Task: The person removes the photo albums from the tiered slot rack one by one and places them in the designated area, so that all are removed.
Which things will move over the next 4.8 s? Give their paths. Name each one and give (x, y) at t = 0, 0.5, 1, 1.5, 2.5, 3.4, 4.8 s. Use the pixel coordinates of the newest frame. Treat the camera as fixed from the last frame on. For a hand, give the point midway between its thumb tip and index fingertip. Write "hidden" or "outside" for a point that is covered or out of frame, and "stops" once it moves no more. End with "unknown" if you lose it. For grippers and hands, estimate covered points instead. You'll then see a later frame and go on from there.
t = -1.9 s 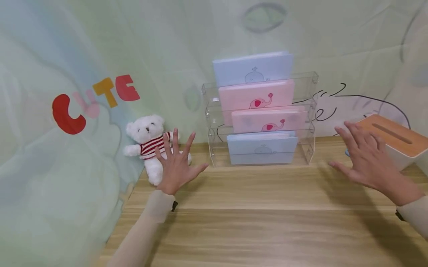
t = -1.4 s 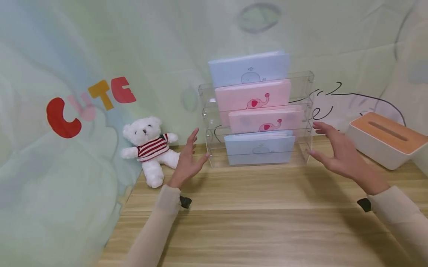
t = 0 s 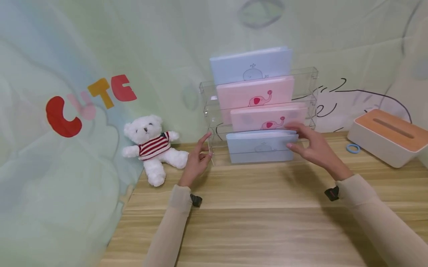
blue whale photo album: (261, 147) (262, 147) (262, 147) (263, 147) (264, 136) (257, 145) (247, 175)
right hand: (276, 136) (271, 140) (271, 138) (272, 136) (277, 125) (270, 133) (259, 156)

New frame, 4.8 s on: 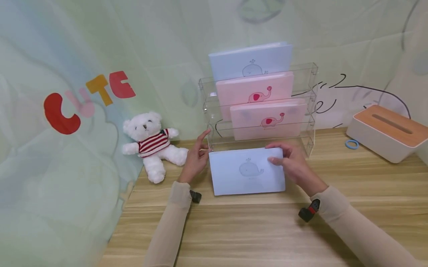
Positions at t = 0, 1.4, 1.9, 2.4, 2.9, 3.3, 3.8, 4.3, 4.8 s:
right hand: (259, 152) (254, 159) (261, 156) (270, 144) (285, 117) (295, 106) (292, 103) (285, 103) (275, 109)

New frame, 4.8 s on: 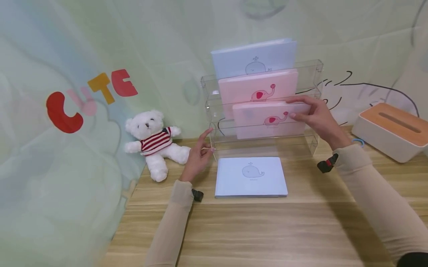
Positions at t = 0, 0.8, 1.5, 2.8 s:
pink elephant photo album: (270, 119) (271, 120) (276, 108) (296, 113)
right hand: (278, 108) (279, 108) (288, 99) (310, 93)

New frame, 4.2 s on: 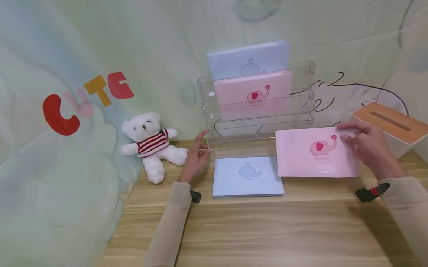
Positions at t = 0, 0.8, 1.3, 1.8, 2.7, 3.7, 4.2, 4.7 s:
pink elephant photo album: hidden (322, 166) (319, 171) (311, 173) stops

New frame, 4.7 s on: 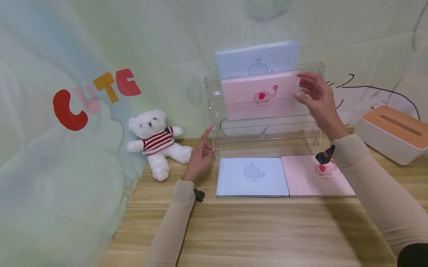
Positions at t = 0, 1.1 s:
right hand: (286, 85) (269, 86)

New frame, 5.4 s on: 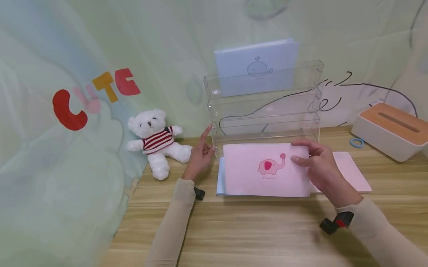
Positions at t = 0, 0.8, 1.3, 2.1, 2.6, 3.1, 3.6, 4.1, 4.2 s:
pink elephant photo album: (267, 170) (260, 201) (255, 214) (256, 222) stops
right hand: (280, 149) (270, 177) (265, 187) (266, 198) (273, 195) (279, 165) (287, 115) (289, 80) (289, 77)

